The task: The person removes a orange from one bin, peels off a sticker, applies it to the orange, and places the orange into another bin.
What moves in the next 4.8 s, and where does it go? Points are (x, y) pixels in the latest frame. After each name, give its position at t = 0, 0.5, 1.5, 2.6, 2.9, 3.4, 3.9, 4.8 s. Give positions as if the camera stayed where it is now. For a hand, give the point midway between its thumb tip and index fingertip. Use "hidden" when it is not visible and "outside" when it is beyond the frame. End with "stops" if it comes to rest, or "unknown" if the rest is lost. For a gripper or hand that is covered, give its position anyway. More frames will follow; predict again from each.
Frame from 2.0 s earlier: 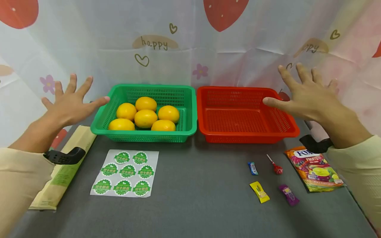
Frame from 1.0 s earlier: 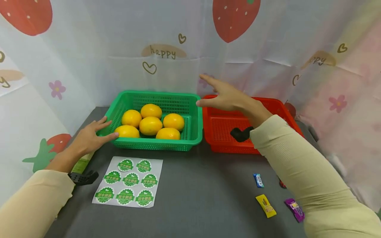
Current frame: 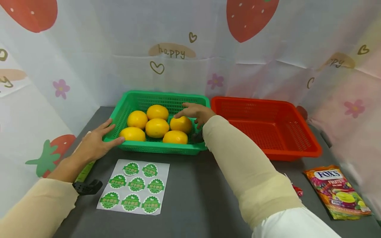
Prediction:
orange: (181, 124) (179, 124) (210, 132) (225, 174) stops
round green sticker: (131, 169) (131, 169) (131, 169) (131, 169) (131, 169) (131, 169) (135, 166) (176, 160)
right hand: (177, 111) (179, 120) (206, 124) (220, 168) stops

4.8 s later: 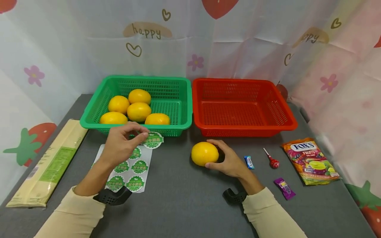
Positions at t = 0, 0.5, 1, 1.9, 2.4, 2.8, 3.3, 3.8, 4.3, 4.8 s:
orange: (204, 154) (204, 154) (204, 155) (206, 155) (205, 155) (204, 154) (206, 153) (206, 153) (205, 153) (218, 151)
round green sticker: (152, 139) (194, 146) (204, 149) (205, 150) (202, 149) (205, 148) (206, 147) (206, 146) (206, 147) (219, 143)
left hand: (149, 133) (190, 138) (199, 141) (207, 148) (205, 144) (200, 141) (201, 142) (201, 141) (204, 147) (217, 143)
right hand: (203, 151) (202, 151) (202, 150) (202, 151) (205, 146) (206, 144) (207, 141) (252, 119) (274, 116) (274, 122)

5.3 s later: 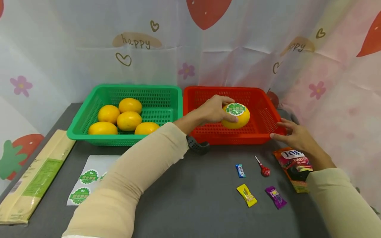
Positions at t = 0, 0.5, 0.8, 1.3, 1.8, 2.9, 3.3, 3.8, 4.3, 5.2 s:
orange: (236, 116) (250, 126) (253, 130) (258, 130) (254, 130) stops
round green sticker: (236, 109) (250, 122) (254, 126) (259, 127) stops
left hand: (232, 112) (244, 121) (248, 127) (250, 126) (232, 108) (110, 102) (85, 116) (89, 125) (89, 125) unknown
right hand: (266, 128) (265, 128) (266, 128) (266, 128) (265, 128) (265, 129) (265, 129) (264, 109) (195, 82) (142, 117)

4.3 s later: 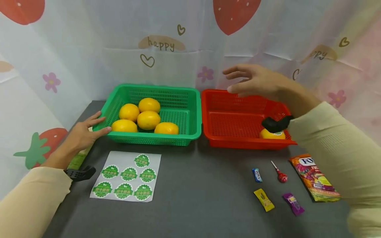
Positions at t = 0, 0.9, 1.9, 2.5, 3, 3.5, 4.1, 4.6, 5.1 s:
orange: (166, 130) (166, 130) (171, 112) (202, 146) (203, 168) stops
right hand: (221, 85) (161, 117) (170, 111) (200, 143) (202, 162) stops

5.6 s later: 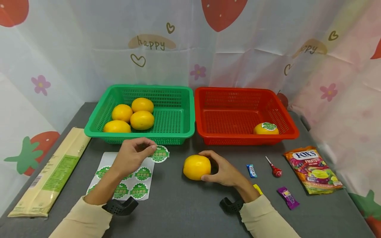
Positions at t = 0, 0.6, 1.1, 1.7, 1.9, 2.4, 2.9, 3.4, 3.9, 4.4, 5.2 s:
round green sticker: (159, 153) (196, 160) (198, 161) (197, 163) (197, 163) (196, 164) (197, 162) (198, 164) (197, 163) stops
left hand: (156, 146) (193, 151) (193, 153) (200, 159) (201, 159) (197, 155) (192, 153) (196, 155) (198, 159) stops
right hand: (198, 162) (197, 162) (197, 162) (197, 162) (199, 157) (198, 158) (199, 159) (200, 160) (198, 159) (214, 162) (276, 127)

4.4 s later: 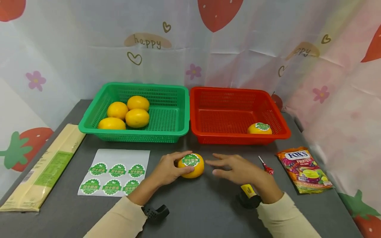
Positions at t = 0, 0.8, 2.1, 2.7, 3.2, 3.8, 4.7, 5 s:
orange: (191, 166) (191, 165) (235, 111) (239, 130) (235, 130) stops
round green sticker: (190, 160) (189, 159) (236, 105) (240, 126) (235, 126) stops
left hand: (191, 157) (191, 159) (233, 108) (236, 127) (231, 119) (196, 102) (113, 106) (101, 114)
right hand: (207, 161) (269, 128) (270, 131) stops

